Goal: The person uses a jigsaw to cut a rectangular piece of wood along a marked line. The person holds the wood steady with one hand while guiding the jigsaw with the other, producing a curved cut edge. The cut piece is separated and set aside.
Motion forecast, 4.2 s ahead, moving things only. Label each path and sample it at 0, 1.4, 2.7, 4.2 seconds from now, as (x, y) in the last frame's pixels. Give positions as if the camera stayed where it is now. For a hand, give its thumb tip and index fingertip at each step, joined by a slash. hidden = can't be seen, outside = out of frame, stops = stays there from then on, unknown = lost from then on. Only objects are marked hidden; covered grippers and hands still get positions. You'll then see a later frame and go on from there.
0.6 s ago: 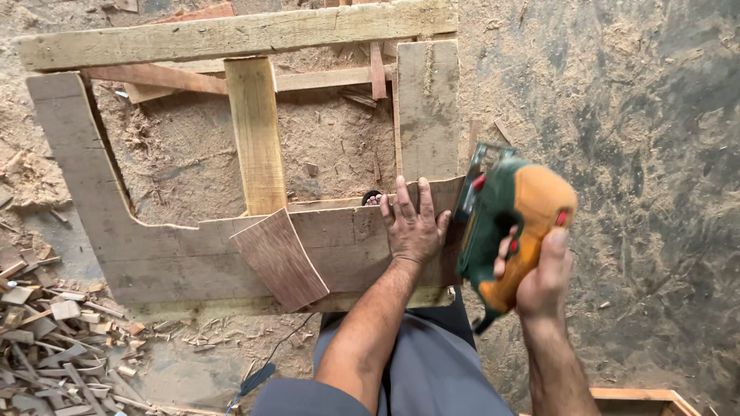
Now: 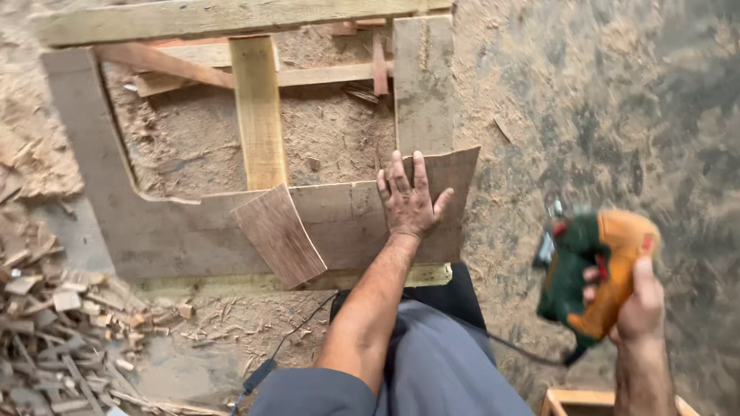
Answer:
green and orange jigsaw: (593, 273) (540, 301) (491, 258) (491, 253)
dark rectangular plywood piece: (414, 206) (420, 184) (412, 176) (411, 176)
left hand: (451, 193)/(415, 155) (457, 183)/(437, 144) (466, 186)/(437, 139) (458, 181)/(439, 142)
right hand: (649, 259)/(604, 253) (578, 341)/(546, 328) (513, 295)/(499, 304) (515, 290)/(501, 292)

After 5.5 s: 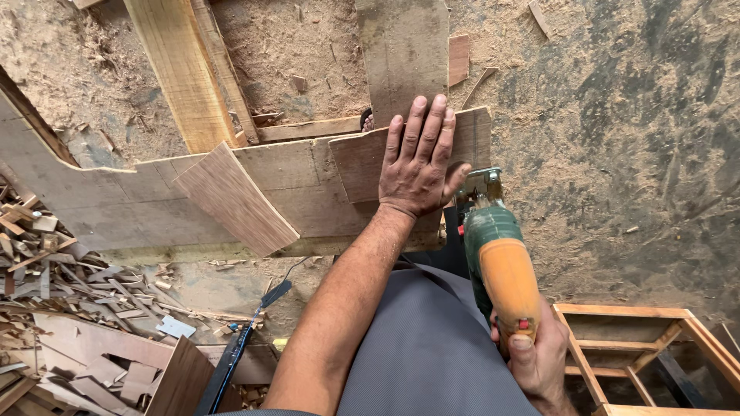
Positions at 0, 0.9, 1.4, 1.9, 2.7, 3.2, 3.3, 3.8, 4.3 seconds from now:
green and orange jigsaw: (499, 263) (504, 250) (506, 242) (507, 236) (508, 225) (511, 219) (512, 218) (512, 214) (513, 209)
right hand: (523, 330)/(506, 302) (525, 315)/(507, 291) (528, 307)/(510, 281) (529, 298)/(511, 275) (529, 287)/(509, 269) (533, 283)/(510, 264) (533, 281)/(511, 264) (534, 278)/(511, 262) (535, 273)/(514, 252)

